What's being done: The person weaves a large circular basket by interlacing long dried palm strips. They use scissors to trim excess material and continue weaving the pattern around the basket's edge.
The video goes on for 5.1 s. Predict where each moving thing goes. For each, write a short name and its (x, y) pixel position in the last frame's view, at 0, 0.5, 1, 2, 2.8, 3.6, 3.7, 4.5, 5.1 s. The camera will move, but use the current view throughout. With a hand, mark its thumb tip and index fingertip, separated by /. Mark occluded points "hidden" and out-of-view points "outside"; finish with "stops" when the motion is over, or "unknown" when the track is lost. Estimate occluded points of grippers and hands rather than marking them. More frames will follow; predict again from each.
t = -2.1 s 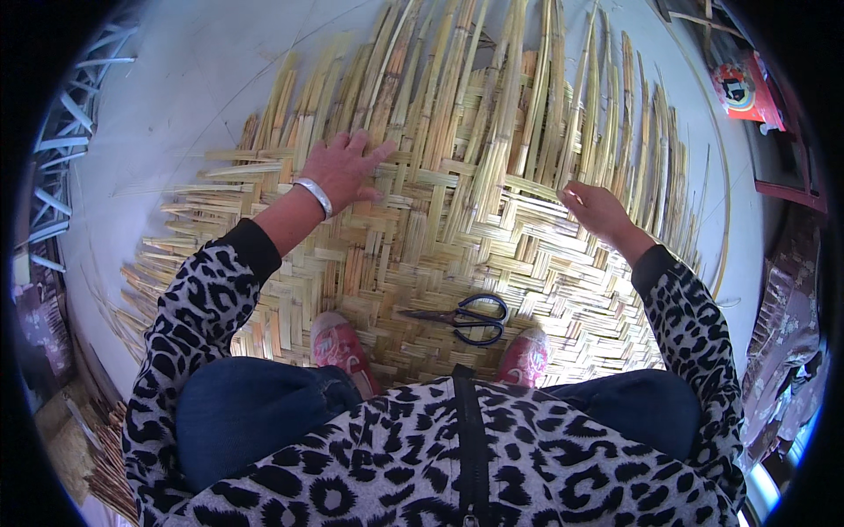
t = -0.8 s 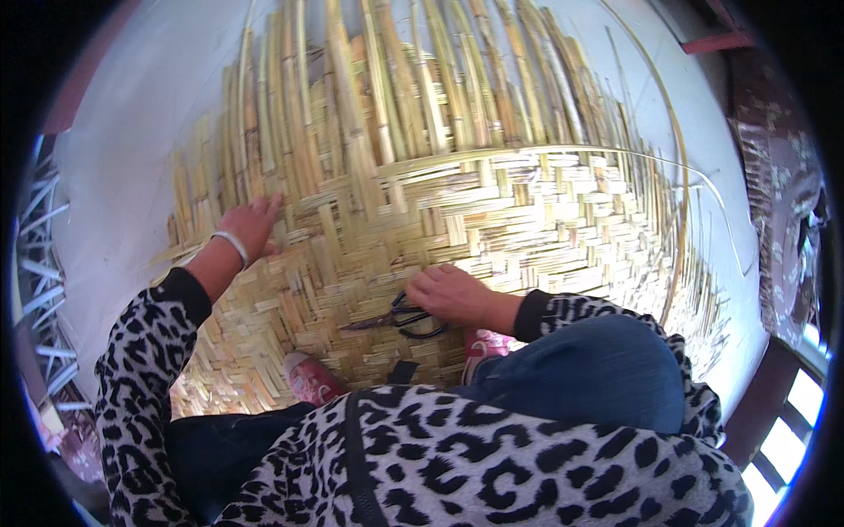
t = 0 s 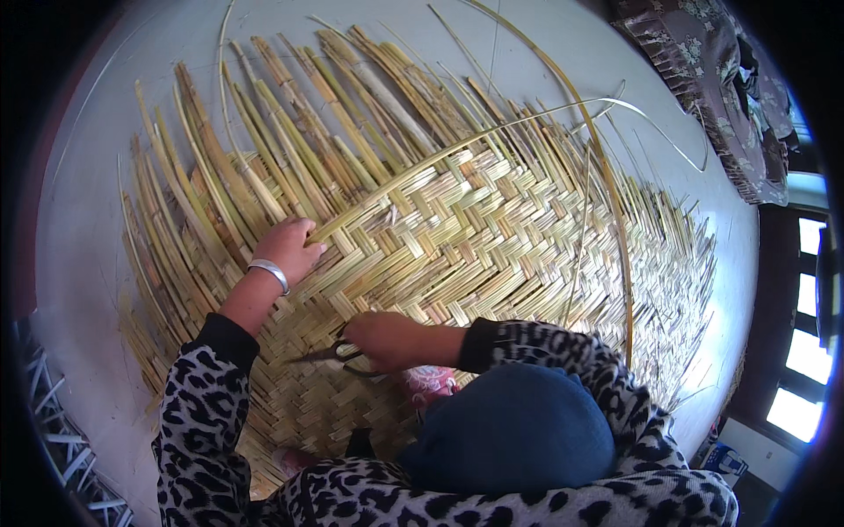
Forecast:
dark-handled scissors: (336, 353) (528, 208) (521, 158) (432, 313) stops
yellow-green flat palm strip: (389, 188) (437, 163) (437, 164) (351, 132) (226, 176) (231, 184) (234, 183) (411, 172) (377, 151)
left hand: (320, 245)/(309, 234) (367, 216)/(354, 218) (370, 216)/(354, 219) (297, 245)/(284, 247) (275, 239)/(274, 251) (281, 236)/(277, 245) (282, 236)/(277, 243) (288, 242)/(279, 227) (353, 206)/(338, 213)
right hand: (370, 358)/(358, 341) (523, 211)/(521, 221) (525, 154)/(526, 176) (438, 278)/(440, 262) (275, 167)/(296, 154) (238, 158)/(244, 158) (240, 157)/(245, 156) (374, 200)/(369, 195) (380, 146)/(370, 150)

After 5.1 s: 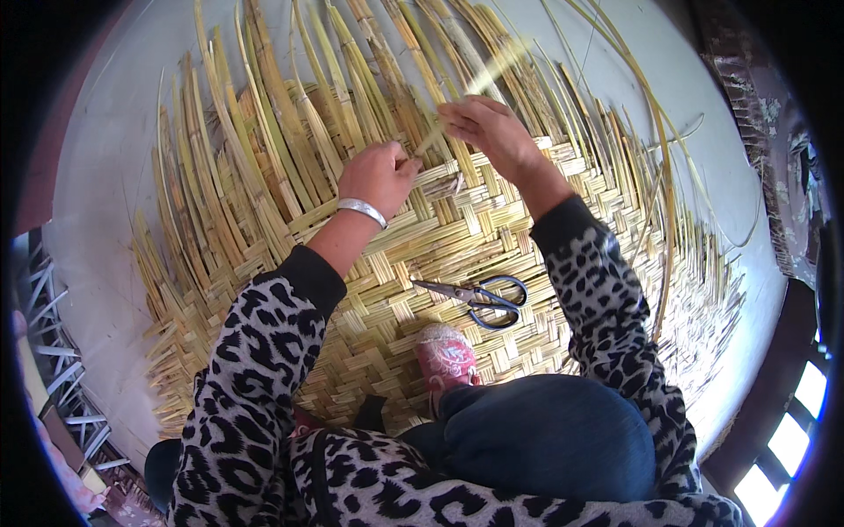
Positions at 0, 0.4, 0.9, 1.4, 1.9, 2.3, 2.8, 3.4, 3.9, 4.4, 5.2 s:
yellow-green flat palm strip: (455, 112) (374, 77) (448, 59) (521, 135) (532, 130) (477, 86) (475, 78) (456, 81) stops
left hand: (415, 164)/(397, 167) (394, 155)/(384, 165) (404, 162)/(396, 159) (401, 167)/(403, 166) (486, 148)/(471, 139) (474, 133)/(459, 138) (472, 131)/(456, 138) stops
right hand: (461, 108)/(448, 109) (398, 105)/(415, 98) (415, 106)/(413, 100) (484, 143)/(484, 137) (566, 118)/(549, 126) (501, 101)/(498, 101) (491, 72)/(492, 76) (478, 109)/(493, 95) (474, 110)/(484, 95) (476, 115)/(486, 98) (475, 118)/(484, 105)

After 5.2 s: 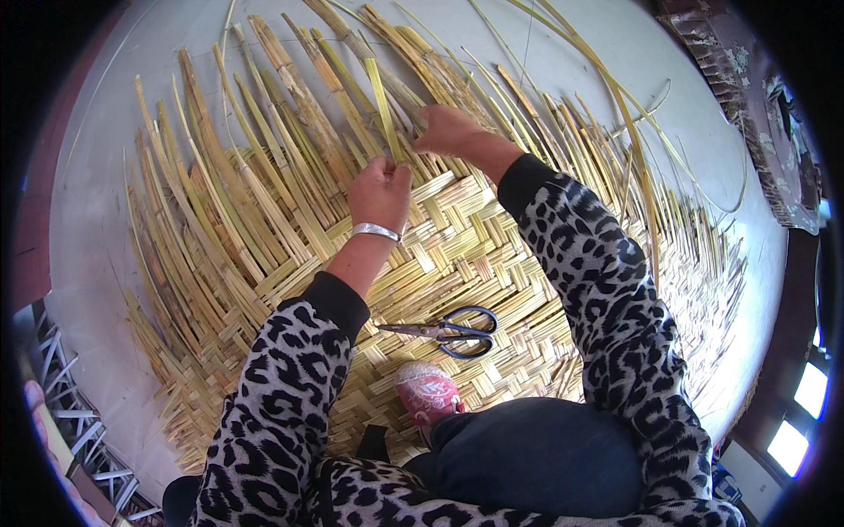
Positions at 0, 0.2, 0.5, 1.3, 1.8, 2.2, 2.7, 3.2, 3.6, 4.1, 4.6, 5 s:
yellow-green flat palm strip: (384, 112) (384, 111) (405, 145) (470, 155) (504, 140) (492, 126) (469, 104) stops
left hand: (404, 166)/(398, 174) (403, 165)/(396, 173) (412, 167)/(402, 171) (413, 182)/(416, 176) (481, 160)/(481, 141) (494, 141)/(478, 139) (467, 124)/(457, 120) stops
right hand: (416, 146)/(425, 129) (414, 143)/(430, 122) (414, 127)/(426, 133) (499, 139)/(494, 134) (473, 90)/(486, 93) (472, 78)/(464, 92) (469, 96)/(462, 106) (471, 123)/(470, 104) (476, 119)/(480, 96) (471, 126)/(471, 104) (472, 127)/(470, 108) (473, 124)/(477, 101)

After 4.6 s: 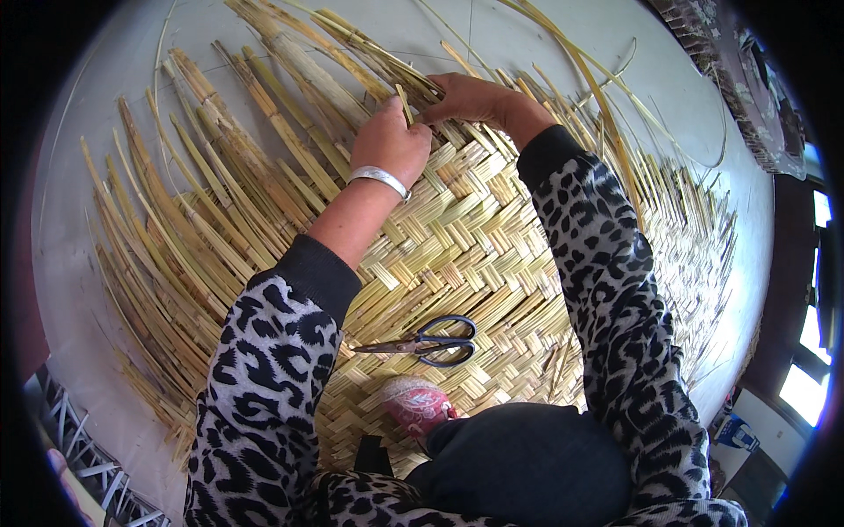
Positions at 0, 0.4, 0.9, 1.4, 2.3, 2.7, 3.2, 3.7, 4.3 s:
yellow-green flat palm strip: (404, 105) (401, 109) (410, 160) (410, 160) hidden hidden hidden hidden hidden
narrow tapered palm strip: hidden hidden hidden hidden (593, 241) (477, 289) (224, 381) (238, 380) (250, 368)
left hand: (414, 122)/(400, 112) (413, 125)/(401, 115) (398, 131)/(394, 117) (341, 301)/(342, 288) (357, 372)/(349, 367) (368, 368)/(366, 351) (293, 343)/(300, 333) (258, 346)/(260, 340) (221, 347)/(223, 339)
right hand: (418, 123)/(415, 101) (419, 119)/(422, 92) (429, 121)/(434, 92) (429, 143)/(449, 101) (569, 324)/(576, 321) (440, 354)/(435, 341) (395, 345)/(401, 337) (410, 332)/(417, 324) (442, 298)/(442, 293)

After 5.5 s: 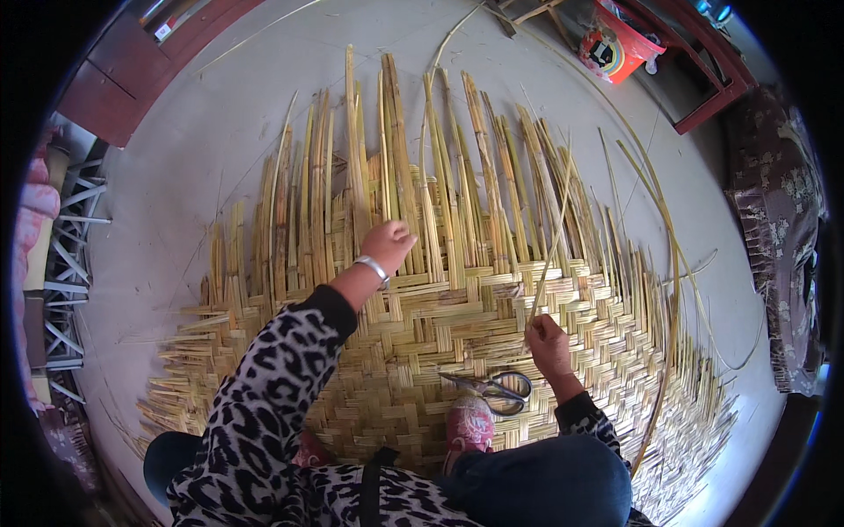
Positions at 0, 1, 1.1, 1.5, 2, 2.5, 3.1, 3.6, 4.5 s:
dark-handled scissors: (484, 386) (484, 386) (484, 386) (485, 387) (488, 385) (487, 389) (568, 283) (659, 208) (525, 379)
narrow tapered palm strip: (554, 240) (595, 330) stops
wide pale palm strip: (431, 231) (423, 205) (424, 203) (422, 156) (416, 92) (398, 95) (455, 96) (548, 136) (361, 153)
thin pointed palm strip tip: (448, 37) (445, 15) (430, 28) outside hidden hidden hidden (702, 105) (621, 260)
left hand: (414, 236)/(403, 227) (431, 154)/(421, 161) (434, 150)/(425, 159) (425, 88)/(425, 98) outside outside outside (625, 112)/(603, 123) (377, 7)/(369, 6)
right hand: (527, 329)/(531, 330) (529, 375)/(532, 373) (502, 399)/(508, 389) (499, 402)/(501, 390) (505, 391)/(508, 387) (501, 402)/(503, 390) (555, 300)/(561, 299) (646, 238)/(613, 232) (513, 393)/(531, 388)

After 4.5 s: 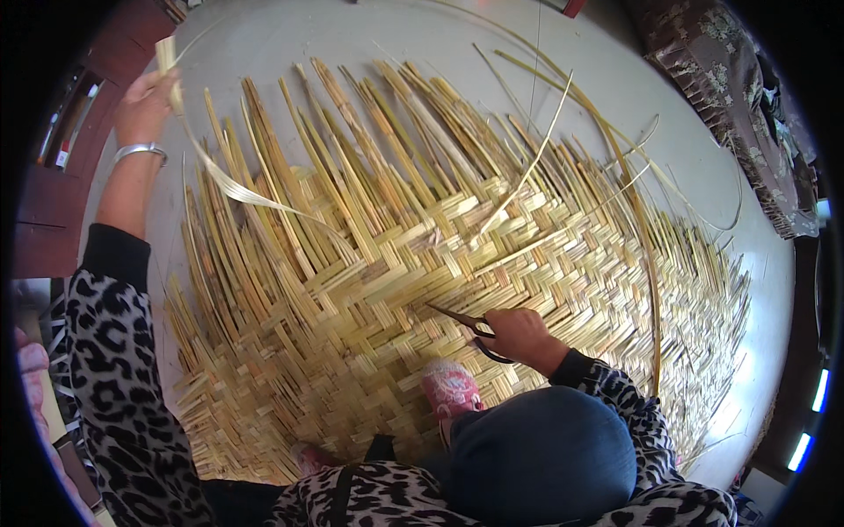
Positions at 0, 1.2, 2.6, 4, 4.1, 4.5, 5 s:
dark-handled scissors: (476, 324) (481, 342) stops
wide pale palm strip: (231, 187) (329, 225) stops
thin pointed palm strip tip: (534, 161) (460, 162) (409, 213) (416, 221) (414, 215) (415, 204) (429, 223)
left hand: (177, 67)/(175, 68) (420, 286)/(417, 286) (385, 320)/(394, 327) (401, 344)/(402, 348) (404, 343)/(404, 348) (401, 330)/(395, 331) (397, 329)/(392, 330)
right hand: (473, 342)/(494, 329) (422, 262)/(425, 264) (403, 287)/(393, 282) (402, 311)/(396, 302) (403, 310)/(395, 302) (394, 289)/(391, 286) (392, 322)/(397, 318)

